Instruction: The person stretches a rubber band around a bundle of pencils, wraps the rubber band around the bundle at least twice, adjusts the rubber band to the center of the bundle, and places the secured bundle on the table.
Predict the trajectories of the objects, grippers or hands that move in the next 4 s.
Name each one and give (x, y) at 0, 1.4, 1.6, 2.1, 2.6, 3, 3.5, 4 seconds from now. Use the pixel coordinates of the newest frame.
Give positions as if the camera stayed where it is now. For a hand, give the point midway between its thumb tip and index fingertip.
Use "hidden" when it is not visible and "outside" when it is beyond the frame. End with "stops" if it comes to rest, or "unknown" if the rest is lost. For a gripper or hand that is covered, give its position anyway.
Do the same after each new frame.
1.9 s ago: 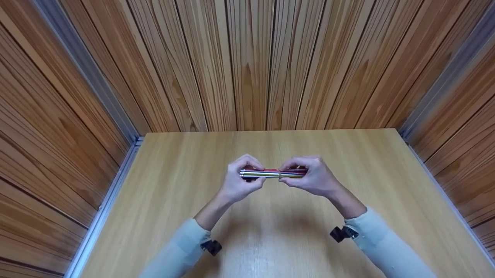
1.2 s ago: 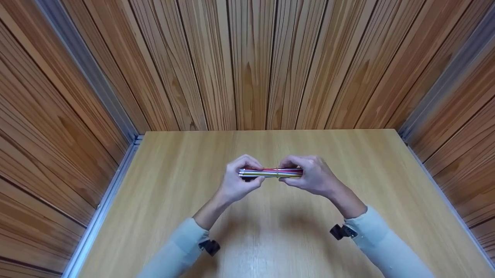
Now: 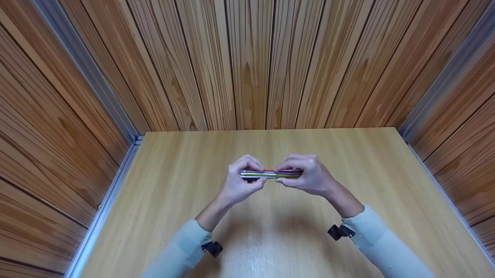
bundle of colored pencils: (271, 175) (271, 162) (272, 160) (273, 164) (272, 177) (270, 187) stops
thin rubber band: (276, 175) (272, 162) (273, 160) (275, 164) (274, 177) (272, 187) stops
left hand: (268, 176) (263, 164) (264, 162) (264, 165) (261, 179) (260, 188) stops
right hand: (280, 177) (285, 164) (285, 162) (285, 164) (285, 178) (283, 187) stops

